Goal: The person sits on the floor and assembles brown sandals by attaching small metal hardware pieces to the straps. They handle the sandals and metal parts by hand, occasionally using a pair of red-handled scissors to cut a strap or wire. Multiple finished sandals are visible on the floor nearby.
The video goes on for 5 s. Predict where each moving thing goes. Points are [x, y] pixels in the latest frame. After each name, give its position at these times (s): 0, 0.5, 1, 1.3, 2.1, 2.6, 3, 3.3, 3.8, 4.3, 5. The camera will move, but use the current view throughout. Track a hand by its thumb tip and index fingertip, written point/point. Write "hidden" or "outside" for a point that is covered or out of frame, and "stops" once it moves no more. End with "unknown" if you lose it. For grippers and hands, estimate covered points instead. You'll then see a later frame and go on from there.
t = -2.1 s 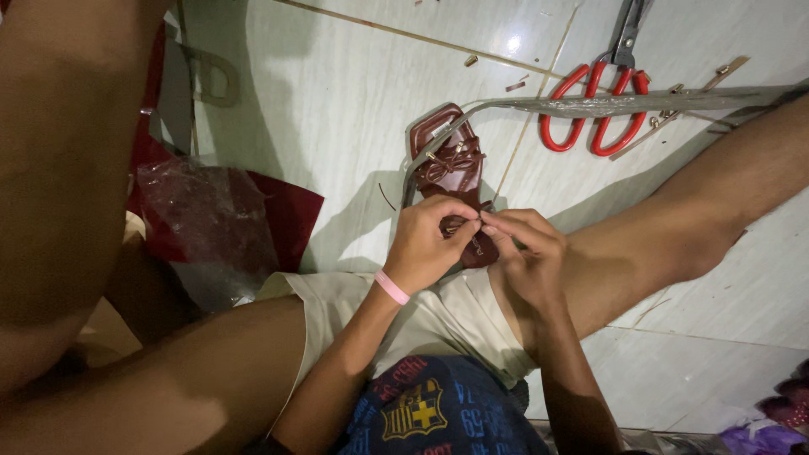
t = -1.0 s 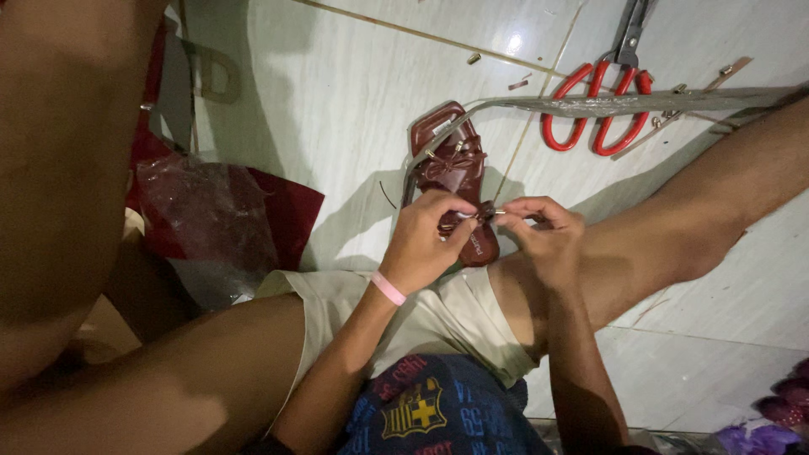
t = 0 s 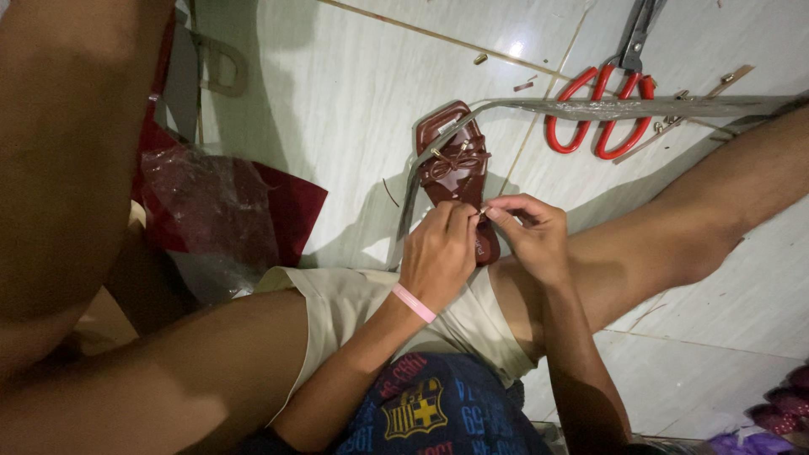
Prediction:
left hand: [475, 220]/[470, 214] [478, 220]/[473, 214] [478, 225]/[475, 218] [474, 220]/[473, 215] [468, 223]/[466, 218] [472, 227]/[470, 223] stops

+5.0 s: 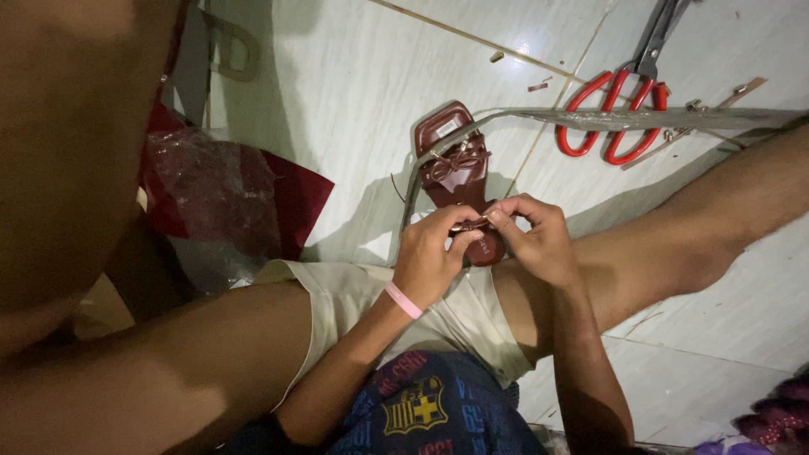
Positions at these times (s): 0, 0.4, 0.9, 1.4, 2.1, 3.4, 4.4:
left hand: [478, 231]/[471, 215] [476, 229]/[473, 216] [474, 225]/[474, 214] [477, 227]/[471, 216] [473, 225]/[471, 213] [462, 222]/[461, 214] [471, 215]/[467, 207]
right hand: [493, 214]/[491, 214] [492, 216]/[491, 219] [491, 216]/[488, 217] [488, 212]/[491, 207] [484, 218]/[485, 206] [481, 216]/[476, 203] [494, 210]/[486, 200]

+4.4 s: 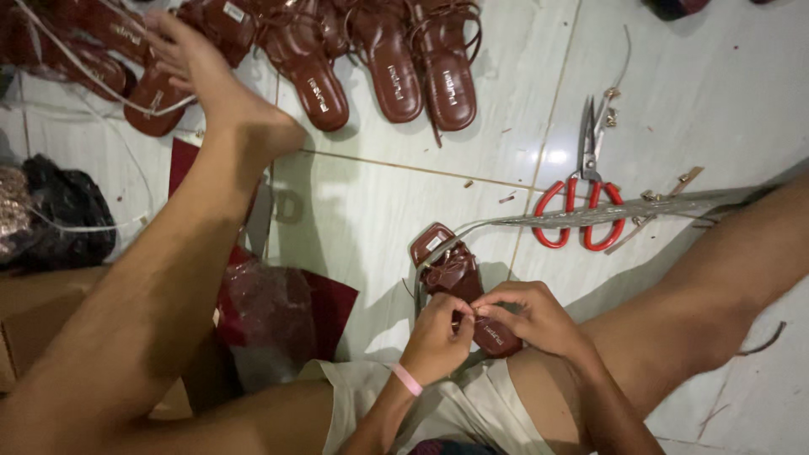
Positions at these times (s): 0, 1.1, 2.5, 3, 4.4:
brown strappy sandal: [461, 287] [480, 294] [471, 291] [469, 294] [473, 299]
left hand: [468, 318]/[464, 312] [477, 309]/[474, 306] [476, 321]/[475, 306] [475, 316]/[475, 310] [470, 340]/[475, 313]
right hand: [483, 311]/[476, 304] [494, 308]/[488, 297] [491, 308]/[482, 298] [491, 309]/[485, 299] [495, 323]/[485, 304]

